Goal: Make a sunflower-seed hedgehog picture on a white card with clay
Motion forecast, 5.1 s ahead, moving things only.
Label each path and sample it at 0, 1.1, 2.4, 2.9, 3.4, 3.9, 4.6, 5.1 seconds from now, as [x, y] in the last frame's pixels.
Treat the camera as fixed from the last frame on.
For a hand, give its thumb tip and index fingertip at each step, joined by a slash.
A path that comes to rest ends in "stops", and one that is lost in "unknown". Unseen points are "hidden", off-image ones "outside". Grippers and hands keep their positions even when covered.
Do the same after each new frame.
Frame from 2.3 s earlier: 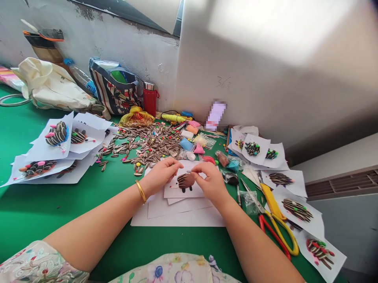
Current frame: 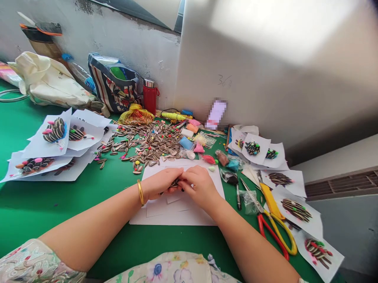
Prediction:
handful of sunflower seeds: [174, 184] [175, 180] [167, 172] [169, 177] [174, 191] [175, 193] [171, 182] [172, 185]
left hand: [187, 170]/[182, 182] [186, 169]/[183, 175] [178, 160]/[178, 165] [178, 158]/[185, 171] [190, 169]/[184, 191] [192, 172]/[185, 194] [186, 174]/[189, 173] [190, 171]/[194, 174]
right hand: [181, 181]/[178, 182] [193, 171]/[190, 169] [187, 181]/[185, 183] [190, 178]/[186, 177] [181, 187]/[178, 186] [184, 188]/[182, 191] [198, 180]/[197, 182] [195, 176]/[192, 170]

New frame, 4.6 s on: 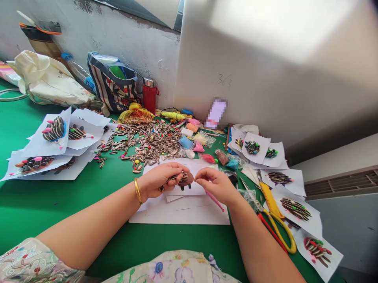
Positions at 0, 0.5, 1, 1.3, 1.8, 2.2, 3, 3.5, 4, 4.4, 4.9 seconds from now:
handful of sunflower seeds: [170, 181] [172, 184] [171, 183] [171, 185] [161, 183] [161, 183] [172, 182] [175, 185] [167, 184] [160, 184] hidden
single sunflower seed: hidden hidden hidden hidden hidden hidden hidden hidden [186, 180] [194, 176] [189, 171]
left hand: [186, 172]/[188, 172] [190, 170]/[194, 173] [189, 170]/[187, 177] [189, 174]/[182, 180] [182, 164]/[179, 167] [182, 165]/[179, 167] [184, 160]/[189, 175] [190, 166]/[189, 183] [191, 174]/[182, 182] [181, 162]/[178, 167] [179, 161]/[176, 165]
right hand: [197, 179]/[197, 180] [194, 174]/[192, 169] [193, 175]/[192, 177] [192, 177]/[190, 177] [193, 180]/[191, 184] [189, 181]/[189, 185] [186, 181]/[182, 178] [185, 184]/[182, 185] [190, 179]/[188, 182] [198, 176]/[197, 180] [193, 171]/[191, 173]

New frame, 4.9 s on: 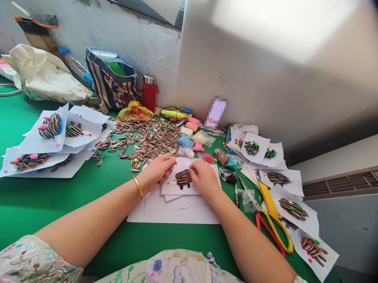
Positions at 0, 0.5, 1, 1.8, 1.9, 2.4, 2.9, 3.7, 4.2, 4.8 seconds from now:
handful of sunflower seeds: hidden hidden hidden [168, 176] [169, 180] [169, 183] [166, 183] [160, 183] [166, 175] [169, 181]
left hand: [179, 160]/[176, 165] [178, 161]/[175, 164] [177, 161]/[176, 165] [178, 154]/[183, 168] [181, 156]/[184, 173] [187, 167]/[181, 177] [185, 164]/[179, 173] [181, 160]/[179, 167] [177, 154]/[182, 166] [183, 160]/[184, 178]
right hand: [192, 170]/[190, 173] [190, 169]/[185, 169] [188, 169]/[184, 171] [182, 173]/[178, 171] [178, 177]/[174, 175] [187, 171]/[183, 172] [194, 169]/[191, 171] [189, 172]/[187, 175] [189, 170]/[188, 171] [186, 175]/[183, 177]

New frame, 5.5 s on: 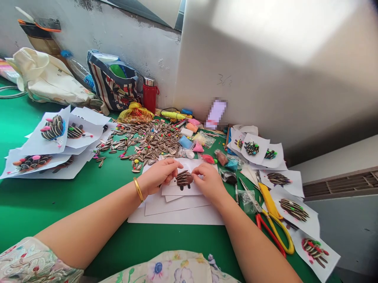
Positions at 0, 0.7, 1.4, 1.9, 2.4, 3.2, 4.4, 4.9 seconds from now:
handful of sunflower seeds: [165, 183] [160, 184] [167, 190] [171, 183] [172, 185] [163, 172] hidden hidden
left hand: [181, 165]/[182, 168] [180, 161]/[182, 167] [181, 159]/[185, 178] [180, 157]/[185, 176] [182, 160]/[185, 177] [172, 150]/[176, 161] [184, 164]/[184, 173] [184, 164]/[184, 173]
right hand: [194, 174]/[192, 177] [189, 174]/[188, 177] [172, 189]/[170, 186] [171, 188]/[172, 185] [190, 175]/[186, 176] [194, 172]/[190, 172] [192, 172]/[188, 174] [192, 173]/[186, 171]

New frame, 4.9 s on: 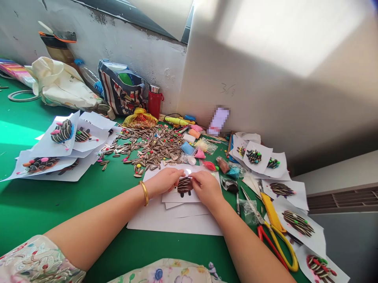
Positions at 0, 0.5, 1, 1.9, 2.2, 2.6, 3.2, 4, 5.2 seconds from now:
handful of sunflower seeds: hidden hidden [163, 178] [171, 182] [173, 189] [163, 174] stops
single sunflower seed: hidden hidden hidden hidden [184, 181] [195, 178] [192, 181] [189, 180] hidden
left hand: [186, 171]/[186, 180] [186, 171]/[182, 185] [173, 161]/[179, 165] [177, 167]/[181, 166] [179, 172]/[183, 172] [170, 162]/[170, 162] [169, 159]/[171, 161] [169, 159]/[171, 161] [165, 158]/[168, 158]
right hand: [194, 180]/[188, 177] [194, 180]/[186, 177] [196, 178]/[190, 173] [185, 188]/[179, 184] [191, 182]/[185, 181] [200, 179]/[197, 178] [198, 182]/[193, 182] [195, 181]/[189, 183] [200, 188]/[198, 192]

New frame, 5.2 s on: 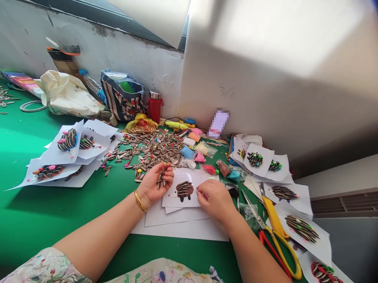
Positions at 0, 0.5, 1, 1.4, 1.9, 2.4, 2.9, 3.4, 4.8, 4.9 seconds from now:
handful of sunflower seeds: [161, 178] [166, 181] [175, 194] [173, 192] [173, 191] [171, 188] [177, 196] [159, 180] [162, 182] [162, 182]
single sunflower seed: hidden hidden hidden hidden hidden hidden [187, 190] [195, 192] [188, 187] [188, 187]
left hand: [165, 164]/[168, 164] [166, 166]/[175, 164] [176, 173]/[189, 175] [172, 170]/[187, 172] [172, 170]/[185, 171] [170, 168]/[184, 168] [179, 175]/[192, 177] [165, 165]/[169, 162] [169, 168]/[172, 166] [170, 168]/[173, 166]
right hand: [200, 193]/[198, 197] [196, 191]/[193, 193] [190, 191]/[186, 189] [198, 198]/[194, 201] [191, 197]/[194, 197] [188, 239]/[194, 242] [192, 193]/[187, 193] [202, 193]/[198, 195] [193, 188]/[189, 189] [192, 188]/[189, 189]

